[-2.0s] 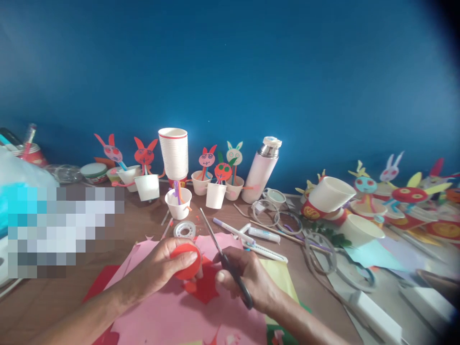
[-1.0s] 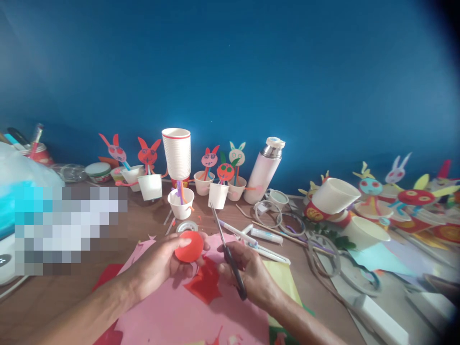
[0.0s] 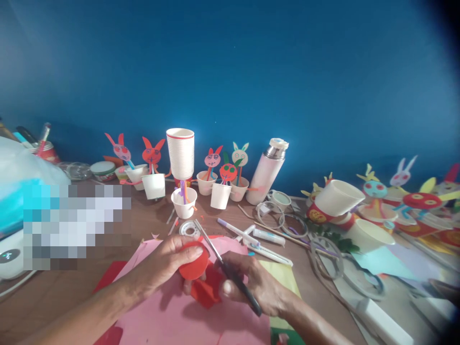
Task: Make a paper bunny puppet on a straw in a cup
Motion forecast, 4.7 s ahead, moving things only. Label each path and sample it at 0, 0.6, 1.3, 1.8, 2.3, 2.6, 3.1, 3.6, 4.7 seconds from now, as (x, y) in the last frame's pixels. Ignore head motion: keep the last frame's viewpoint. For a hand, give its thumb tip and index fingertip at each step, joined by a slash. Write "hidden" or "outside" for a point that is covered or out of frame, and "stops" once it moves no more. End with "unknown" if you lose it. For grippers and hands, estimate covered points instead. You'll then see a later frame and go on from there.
red paper circle: (193, 261) (193, 262) (193, 264) (193, 265) (193, 265) (193, 265) (194, 260) (194, 237) (187, 229)
black-handled scissors: (225, 266) (224, 273) (223, 275) (223, 275) (223, 275) (223, 275) (226, 265) (232, 247) (232, 243)
left hand: (205, 248)/(209, 263) (205, 251)/(211, 267) (208, 252)/(205, 277) (207, 251)/(204, 275) (207, 252)/(209, 271) (207, 251)/(204, 275) (206, 249)/(208, 266) (194, 233)/(202, 234) (183, 221)/(198, 218)
right hand: (220, 290)/(227, 285) (219, 296)/(226, 291) (219, 296)/(228, 293) (217, 297)/(225, 292) (215, 296)/(228, 292) (216, 296)/(229, 295) (218, 282)/(227, 285) (230, 261)/(231, 245) (244, 254)/(237, 247)

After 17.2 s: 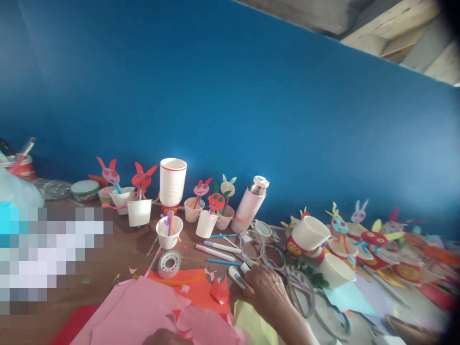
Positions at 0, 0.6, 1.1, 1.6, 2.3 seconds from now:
white craft knife: (241, 281) (226, 260) (220, 253) (223, 256) (223, 256)
white glue tube: (248, 271) (238, 258) (229, 247) (233, 252) (233, 252)
left hand: (204, 239)/(205, 237) (202, 316)/(206, 301) unknown
right hand: (250, 288)/(247, 284) (235, 264)/(233, 265) (237, 254)/(231, 251) (214, 289)/(213, 295) (217, 310)/(215, 310)

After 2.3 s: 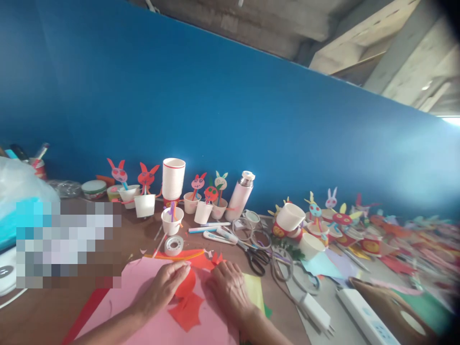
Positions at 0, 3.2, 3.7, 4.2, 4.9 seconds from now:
red paper circle: (185, 284) (181, 289) (179, 277) stops
left hand: (186, 265)/(186, 265) (184, 281)/(185, 290) (178, 266)/(184, 256) (178, 264)/(183, 261) (180, 260)/(183, 259)
right hand: (214, 278)/(212, 278) (208, 261)/(202, 253) (181, 248)/(184, 235) (171, 252)/(178, 239) (192, 267)/(190, 265)

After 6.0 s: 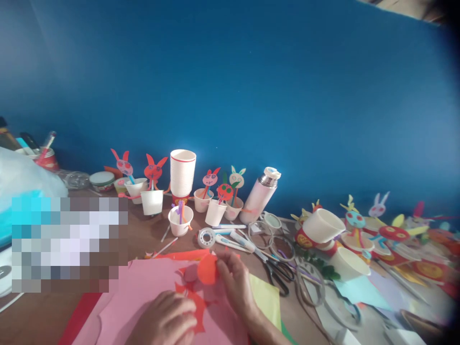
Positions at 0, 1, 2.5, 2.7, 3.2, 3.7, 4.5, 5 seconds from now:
red paper circle: (208, 269) (199, 277) (195, 282) (191, 289) (187, 300) (185, 303) (193, 298) (194, 297)
jagged red paper scrap: hidden (188, 316) (132, 282) stops
right hand: (221, 261)/(214, 261) (214, 270)/(208, 273) (211, 275)/(205, 280) (208, 282)/(201, 287) (204, 290)/(195, 297) (202, 292)/(195, 301) (211, 279)/(207, 283) (209, 281)/(205, 285)

